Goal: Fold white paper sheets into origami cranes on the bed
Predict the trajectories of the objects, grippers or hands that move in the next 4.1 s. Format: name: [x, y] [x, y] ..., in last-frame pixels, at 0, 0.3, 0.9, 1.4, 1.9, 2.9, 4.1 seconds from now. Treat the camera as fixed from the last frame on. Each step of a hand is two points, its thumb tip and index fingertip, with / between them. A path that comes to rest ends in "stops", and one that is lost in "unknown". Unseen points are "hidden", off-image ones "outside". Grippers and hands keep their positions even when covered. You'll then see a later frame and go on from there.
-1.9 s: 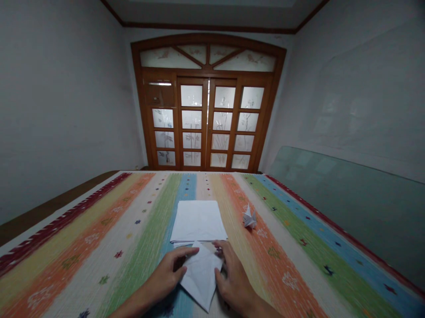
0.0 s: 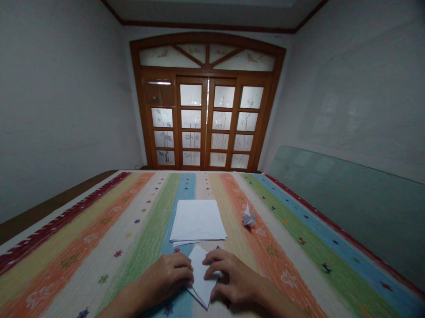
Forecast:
partly folded white paper: [201, 276] [201, 277] [202, 277] [201, 271] [201, 267] [204, 264] [211, 277]
left hand: [193, 280]/[195, 285] [191, 278]/[196, 284] [189, 264]/[192, 267] [187, 255]/[192, 251] [185, 257]/[188, 252] [194, 253]/[191, 248] [201, 268]/[198, 259]
right hand: [210, 303]/[203, 283] [209, 303]/[203, 283] [217, 268]/[206, 260] [215, 257]/[208, 250] [213, 249]/[211, 249] [215, 251]/[211, 249] [205, 261]/[205, 257]

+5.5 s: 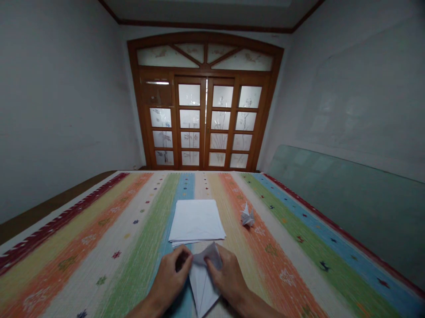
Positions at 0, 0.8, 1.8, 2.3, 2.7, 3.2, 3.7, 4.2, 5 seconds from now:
left hand: [196, 255]/[193, 265] [192, 262]/[197, 257] [196, 266]/[196, 259] [196, 274]/[200, 269] [194, 280]/[202, 264] [200, 278]/[201, 267] [197, 281]/[201, 272] [199, 278]/[201, 271] [198, 257]/[195, 274]
right hand: [208, 259]/[204, 258] [207, 261]/[204, 261] [203, 270]/[197, 260] [205, 267]/[201, 261] [204, 262]/[200, 258] [206, 263]/[201, 256] [207, 265]/[201, 263] [204, 255]/[205, 266] [213, 271]/[201, 253]

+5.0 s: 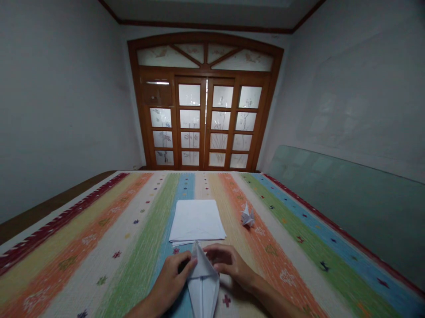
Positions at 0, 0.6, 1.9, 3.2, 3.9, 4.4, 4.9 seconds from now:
partly folded white paper: [203, 279] [200, 279] [202, 283] [204, 272] [200, 262] stops
left hand: [199, 258]/[196, 274] [197, 257]/[193, 274] [187, 286]/[199, 285] [197, 282]/[200, 275] [193, 282]/[198, 274] [192, 280]/[198, 275] [188, 269]/[197, 271]
right hand: [213, 271]/[202, 253] [209, 286]/[201, 254] [215, 285]/[201, 284] [211, 269]/[202, 270] [212, 276]/[207, 271] [213, 274]/[209, 273] [215, 278]/[206, 269]

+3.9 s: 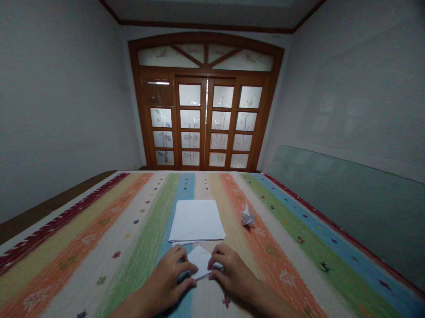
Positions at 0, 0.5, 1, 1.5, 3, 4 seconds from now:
partly folded white paper: [200, 262] [201, 262] [200, 262] [202, 273] [200, 276] [202, 278]
left hand: [193, 282]/[197, 274] [192, 280]/[198, 275] [188, 269]/[196, 271] [194, 282]/[197, 277] [191, 281]/[200, 268] [194, 287]/[201, 262]
right hand: [212, 276]/[207, 271] [213, 274]/[208, 273] [215, 278]/[206, 269] [217, 277]/[202, 265] [209, 294]/[202, 270] [214, 280]/[202, 265]

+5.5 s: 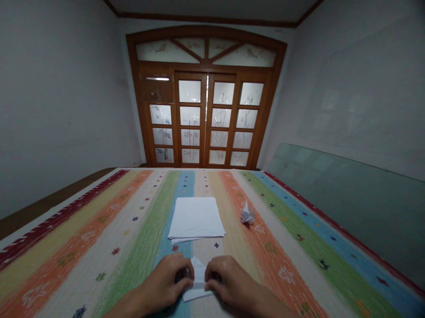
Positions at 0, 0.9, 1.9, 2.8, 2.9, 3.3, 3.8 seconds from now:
partly folded white paper: [198, 281] [200, 279] [198, 268] stops
left hand: [187, 285]/[191, 284] [191, 282]/[198, 264] [193, 272]/[190, 274] [191, 272]/[196, 251] [190, 272]/[195, 250] [190, 272]/[196, 256] [193, 272]/[196, 260]
right hand: [208, 287]/[204, 285] [216, 292]/[210, 267] [217, 268]/[214, 270] [215, 273]/[206, 259] [214, 273]/[205, 259] [215, 272]/[205, 259] [208, 267]/[205, 262]

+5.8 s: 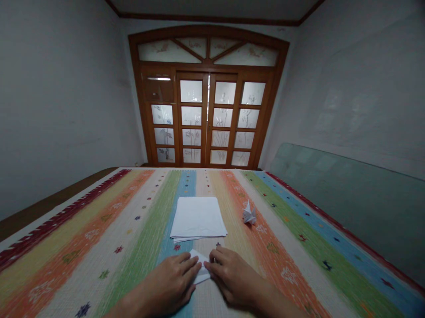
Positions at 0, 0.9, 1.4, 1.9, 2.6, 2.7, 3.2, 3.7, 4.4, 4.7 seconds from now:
partly folded white paper: [201, 267] [200, 261] [197, 267] [197, 270] [195, 273] [195, 272] [196, 276] [196, 279] [195, 280] [196, 284]
left hand: [192, 284]/[205, 268] [186, 268]/[202, 261] [197, 256]/[197, 260] unknown
right hand: [213, 278]/[207, 274] [215, 273]/[203, 266] [206, 258]/[199, 257] [208, 262]/[200, 259] [210, 267]/[202, 269] [213, 269]/[202, 269] [214, 273]/[201, 272] [205, 271]/[203, 269] [203, 273]/[205, 279] [200, 270]/[205, 280]

